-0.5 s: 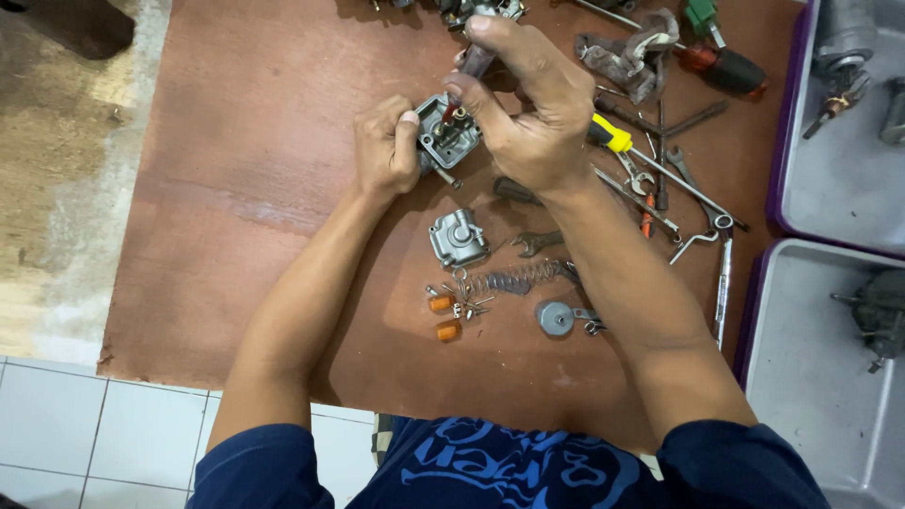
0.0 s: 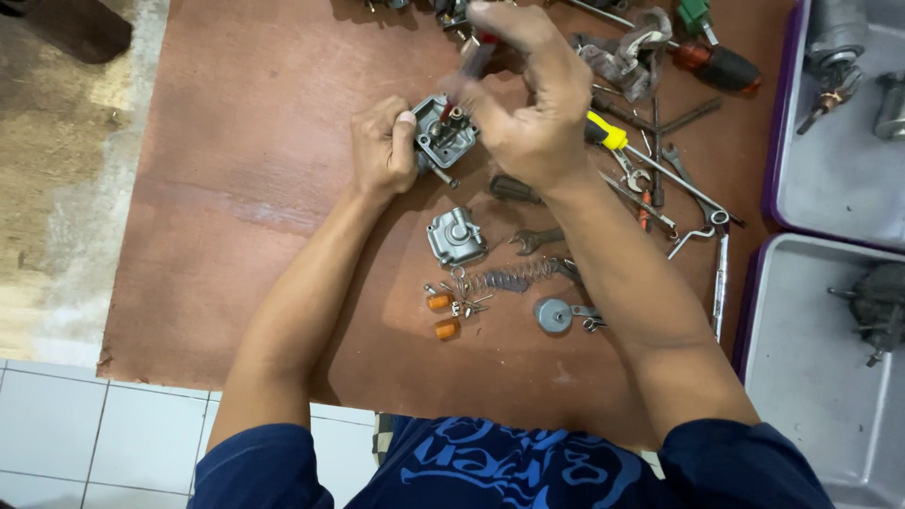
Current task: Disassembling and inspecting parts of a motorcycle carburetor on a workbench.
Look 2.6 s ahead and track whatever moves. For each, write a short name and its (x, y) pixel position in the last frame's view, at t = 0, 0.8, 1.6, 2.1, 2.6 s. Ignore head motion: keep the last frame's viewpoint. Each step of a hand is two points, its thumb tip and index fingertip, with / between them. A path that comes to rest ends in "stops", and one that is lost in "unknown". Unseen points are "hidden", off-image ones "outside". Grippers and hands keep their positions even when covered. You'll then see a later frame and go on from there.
open gray carburetor body: (444, 134) (442, 135) (446, 126) (446, 120) (447, 116)
left hand: (407, 119)/(407, 144) (406, 118)/(406, 140) (406, 110)/(405, 136) (406, 108)/(405, 133) (409, 95)/(409, 120)
right hand: (432, 87)/(474, 8) (446, 80)/(457, 21) (465, 57)/outside (470, 83)/(468, 22) (455, 81)/(470, 27)

